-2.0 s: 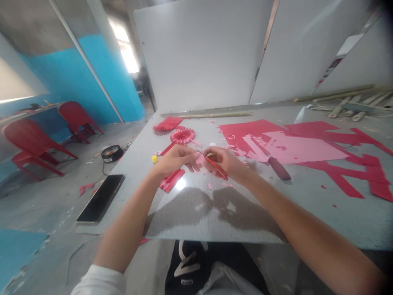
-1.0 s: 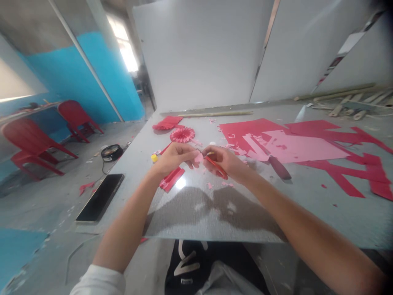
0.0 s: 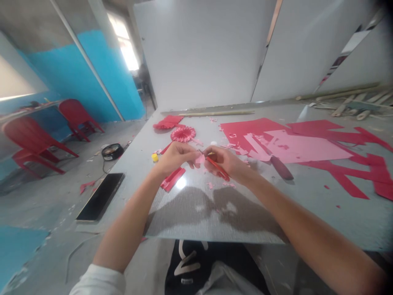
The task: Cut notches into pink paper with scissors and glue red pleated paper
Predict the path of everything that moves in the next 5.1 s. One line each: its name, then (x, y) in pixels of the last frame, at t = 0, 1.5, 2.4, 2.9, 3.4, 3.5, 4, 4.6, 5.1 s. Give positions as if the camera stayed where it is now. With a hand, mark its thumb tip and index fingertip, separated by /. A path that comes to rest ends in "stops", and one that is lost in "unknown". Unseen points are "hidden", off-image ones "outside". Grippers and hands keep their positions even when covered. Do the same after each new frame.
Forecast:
small pink paper piece: (200, 158) (198, 153) (197, 151) (197, 151) (198, 152) (198, 152) (197, 154) (196, 149) (197, 153)
left hand: (203, 154)/(201, 164) (201, 153)/(198, 157) (201, 154)/(198, 157) (201, 154)/(198, 156) (201, 153)/(197, 157) (201, 153)/(197, 157) (200, 154)/(197, 159) (196, 149)/(194, 155) (198, 154)/(195, 159)

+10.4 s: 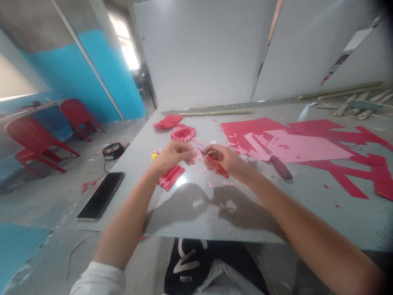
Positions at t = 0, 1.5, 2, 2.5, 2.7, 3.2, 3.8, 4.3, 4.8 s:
left hand: (199, 154)/(195, 160) (197, 149)/(195, 156) (198, 151)/(195, 157) (199, 153)/(195, 158) (198, 153)/(194, 158) (198, 152)/(196, 158) (198, 152)/(195, 158) (197, 157)/(192, 162) (196, 163)/(190, 169)
right hand: (204, 163)/(206, 157) (204, 163)/(207, 157) (204, 164)/(207, 158) (204, 164)/(206, 159) (203, 165)/(205, 159) (205, 161)/(207, 157) (205, 165)/(206, 159) (204, 169)/(205, 164) (204, 170)/(206, 166)

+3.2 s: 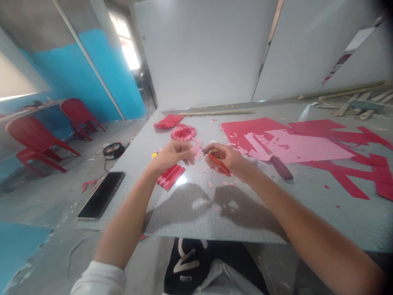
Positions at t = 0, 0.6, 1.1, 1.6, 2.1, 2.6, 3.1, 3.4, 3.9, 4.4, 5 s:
red-handled scissors: (216, 161) (215, 163) (216, 166) (216, 167) (216, 172) (216, 168) (216, 168) (216, 170) (217, 167) (217, 163) (215, 162)
small pink paper piece: (196, 151) (196, 152) (194, 157) (195, 158) (196, 161) (195, 158) (196, 157) (196, 158) (197, 154) stops
left hand: (199, 151)/(196, 158) (198, 152)/(195, 157) (197, 157)/(192, 162) (196, 162)/(190, 169) (194, 165)/(189, 171) (195, 170)/(192, 173) (196, 164)/(193, 169) (195, 165)/(193, 169) (197, 158)/(194, 161) (199, 157)/(195, 166) (200, 154)/(196, 162)
right hand: (205, 160)/(207, 156) (206, 164)/(207, 158) (204, 168)/(205, 164) (204, 170)/(206, 166) (204, 175)/(205, 170) (203, 171)/(205, 166) (203, 171)/(205, 166) (204, 173)/(205, 167) (204, 171)/(206, 165) (205, 167)/(206, 161) (202, 163)/(205, 160)

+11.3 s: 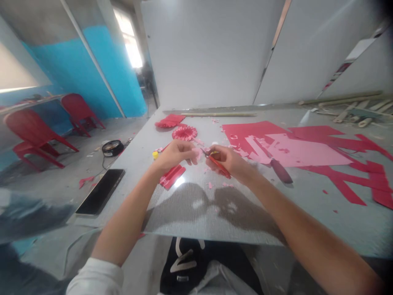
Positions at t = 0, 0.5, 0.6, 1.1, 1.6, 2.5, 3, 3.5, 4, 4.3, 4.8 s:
left hand: (202, 153)/(197, 159) (200, 154)/(196, 159) (200, 154)/(195, 159) (197, 155)/(195, 160) (199, 156)/(197, 160) (197, 160)/(196, 163) (198, 159)/(197, 162) (202, 159)/(199, 166) stops
right hand: (205, 163)/(209, 158) (206, 164)/(208, 159) (206, 164)/(208, 158) (206, 166)/(208, 162) (206, 166)/(208, 162) (204, 172)/(205, 166) (204, 169)/(204, 165) (205, 163)/(206, 160) (204, 165)/(206, 160) (204, 163)/(206, 159) (204, 161)/(205, 159)

